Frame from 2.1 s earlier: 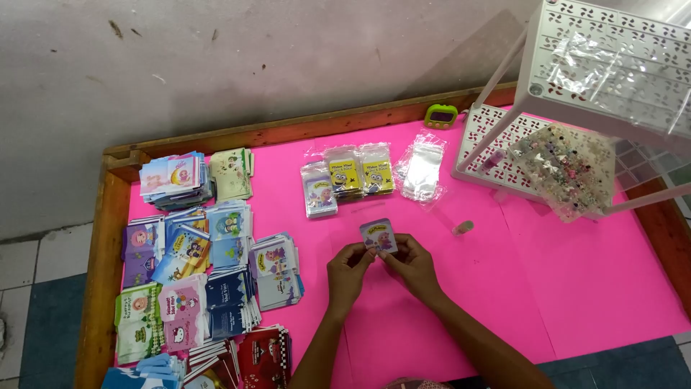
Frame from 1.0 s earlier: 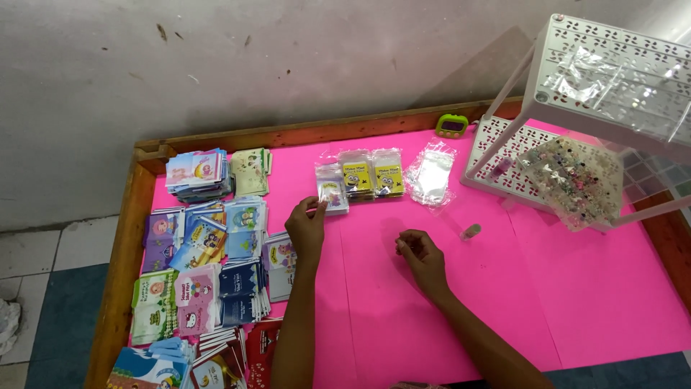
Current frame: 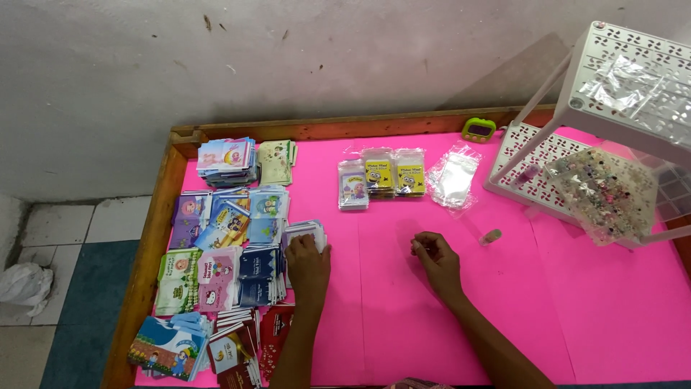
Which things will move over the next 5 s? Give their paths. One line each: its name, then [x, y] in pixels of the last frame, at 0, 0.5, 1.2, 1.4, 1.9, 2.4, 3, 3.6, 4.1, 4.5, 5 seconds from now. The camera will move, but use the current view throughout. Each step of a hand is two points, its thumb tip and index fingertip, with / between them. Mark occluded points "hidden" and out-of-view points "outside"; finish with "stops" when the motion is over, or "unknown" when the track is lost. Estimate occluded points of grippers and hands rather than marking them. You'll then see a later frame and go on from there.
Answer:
lilac cartoon envelope sheet with white back: [306, 246] [309, 248] [388, 256] [406, 267] [396, 275] [398, 272] [401, 268] [400, 271] [399, 256] [399, 236] [395, 250]
glue stick: [491, 237] [491, 237] [491, 237] [491, 237] [491, 237] [491, 237] [491, 237] [491, 237] [491, 237] [491, 237] [439, 234]
left hand: [329, 246]/[311, 240] [320, 240]/[317, 244] [369, 238]/[370, 238] [396, 250]/[395, 248] [397, 260]/[395, 261] [397, 257]/[394, 260] [395, 262]/[396, 260] [392, 264]/[391, 263] [396, 259]/[378, 226] [385, 250]/[376, 230] [383, 247]/[379, 218]
right hand: [415, 245]/[416, 238] [417, 245]/[417, 239] [428, 241]/[425, 236] [439, 232]/[427, 230] [410, 248]/[407, 248] [407, 255]/[404, 251] [402, 265]/[404, 263] [408, 268]/[413, 269] [465, 240]/[508, 240] [469, 236]/[485, 230] [447, 239]/[432, 234]

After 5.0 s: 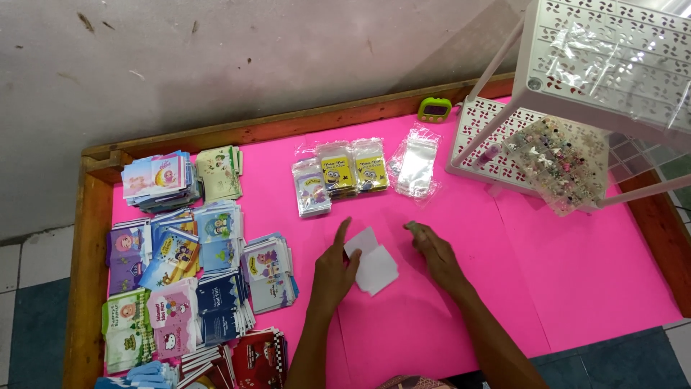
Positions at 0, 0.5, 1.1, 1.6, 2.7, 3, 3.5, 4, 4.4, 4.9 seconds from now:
glue stick: [412, 227] [391, 240] [384, 278] [385, 280] [383, 278] [400, 254] [382, 280] [392, 250] [387, 277] [399, 255]
left hand: [356, 251]/[347, 220] [364, 257]/[367, 247] stops
right hand: [421, 231]/[405, 226] [387, 245]/[387, 235] [380, 284]/[377, 277] [382, 287]/[378, 278] [378, 283]/[373, 278] [394, 260]/[394, 250] [377, 284]/[374, 279] [389, 255]/[387, 245] [382, 281]/[380, 276] [391, 257]/[394, 251]

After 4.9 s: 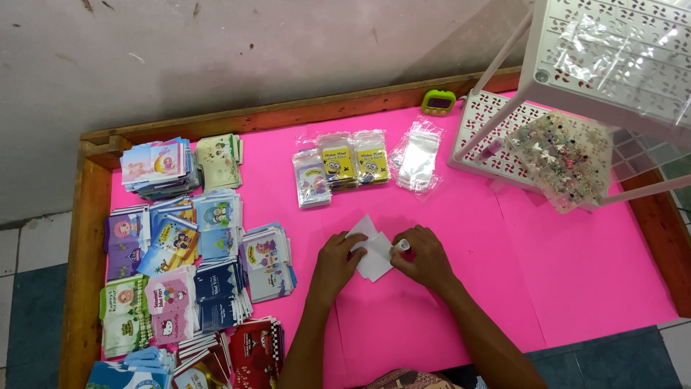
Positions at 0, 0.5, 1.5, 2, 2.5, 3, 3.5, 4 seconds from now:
glue stick: [399, 247] [386, 266] [397, 241] [431, 207] [446, 206] stops
left hand: [363, 250]/[365, 241] [363, 251]/[365, 240] [362, 249]/[364, 240] [372, 248]/[367, 236] [384, 281]/[373, 250] [368, 268]/[370, 252] [360, 272]/[370, 251] [363, 271]/[371, 251]
right hand: [391, 249]/[394, 244] [379, 272]/[376, 267] [391, 246]/[393, 237] [433, 219]/[443, 207] [432, 211]/[445, 201] [431, 226]/[438, 222] [375, 267]/[381, 266] [378, 267]/[387, 266]

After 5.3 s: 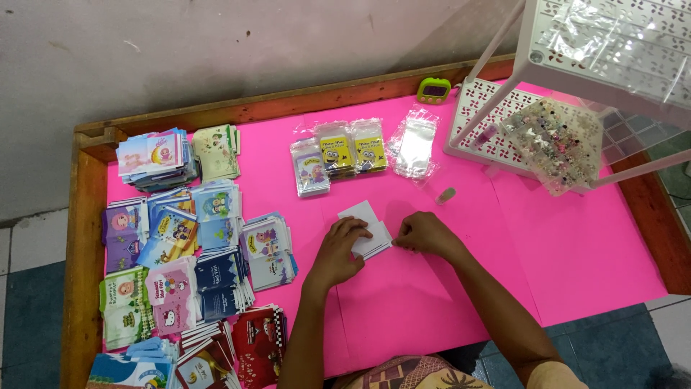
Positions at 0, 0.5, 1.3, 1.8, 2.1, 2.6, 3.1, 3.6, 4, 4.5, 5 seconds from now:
lilac cartoon envelope sheet with white back: [366, 230] [367, 229] [363, 245] stops
left hand: [360, 257]/[370, 237] [359, 259]/[370, 231] [386, 261]/[376, 240] [384, 254]/[374, 233] stops
right hand: [397, 244]/[405, 244] [392, 249]/[401, 248] [390, 239]/[385, 230] [394, 238]/[391, 237] [393, 232]/[393, 228] [372, 228]/[379, 229] [394, 232]/[401, 231] [378, 231]/[386, 232] [390, 229]/[398, 230] [387, 231]/[395, 233] [380, 227]/[386, 229]

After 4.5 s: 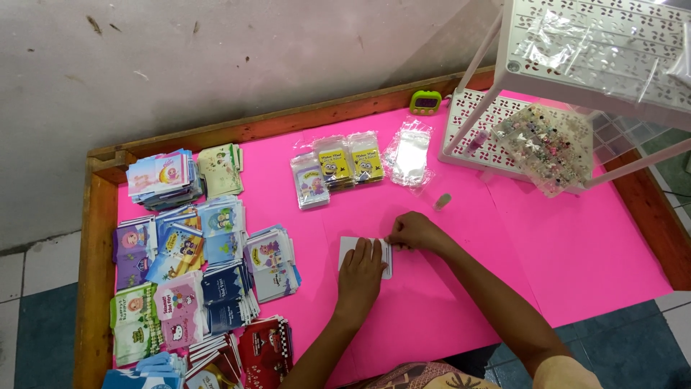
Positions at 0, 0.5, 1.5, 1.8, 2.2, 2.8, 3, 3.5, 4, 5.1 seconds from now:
lilac cartoon envelope sheet with white back: [366, 256] [367, 256] [368, 254] [368, 253] [368, 252] [367, 252] [366, 253] [368, 253] [368, 253] [380, 214]
left hand: [387, 264]/[377, 243] [388, 262]/[377, 245] [386, 263]/[379, 244] [386, 262]/[379, 245] [385, 263]/[380, 245] [382, 262]/[376, 240] [383, 262]/[376, 241] [383, 263]/[375, 241] [383, 263]/[375, 240] [365, 238]/[365, 238]
right hand: [390, 241]/[398, 243] [382, 237]/[388, 239] [393, 249]/[394, 243] [392, 252]/[393, 243] [390, 246]/[390, 240] [387, 242]/[389, 242] [386, 244]/[389, 244] [396, 256]/[402, 247] [394, 249]/[395, 241] [385, 225]/[382, 242]

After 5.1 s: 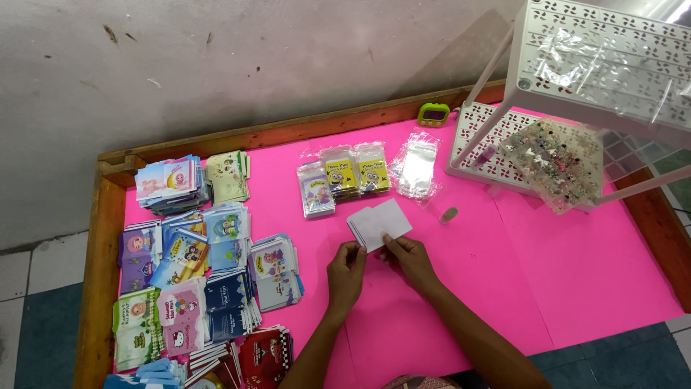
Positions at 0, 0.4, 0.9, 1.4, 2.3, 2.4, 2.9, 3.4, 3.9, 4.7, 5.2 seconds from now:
lilac cartoon envelope sheet with white back: [379, 225] [370, 233] [366, 239] [377, 247] [369, 276] [370, 275] [354, 267] [356, 252] [357, 250] [367, 275] [341, 258]
left hand: [363, 249]/[364, 249] [359, 246]/[364, 251] [356, 243]/[361, 247] [369, 248]/[372, 259] [364, 252]/[365, 254] [366, 252]/[367, 255] [345, 244]/[348, 246] [344, 236]/[346, 236] [348, 241]/[335, 228] [364, 253]/[365, 255] [327, 239]/[332, 240]
right hand: [384, 237]/[381, 253] [390, 244]/[384, 232] [394, 235]/[375, 234] [386, 237]/[381, 237] [372, 260]/[369, 260] [372, 259]/[370, 264] [376, 263]/[377, 271] [366, 261]/[369, 250] [374, 251]/[370, 252] [371, 261]/[368, 259] [378, 261]/[378, 262]

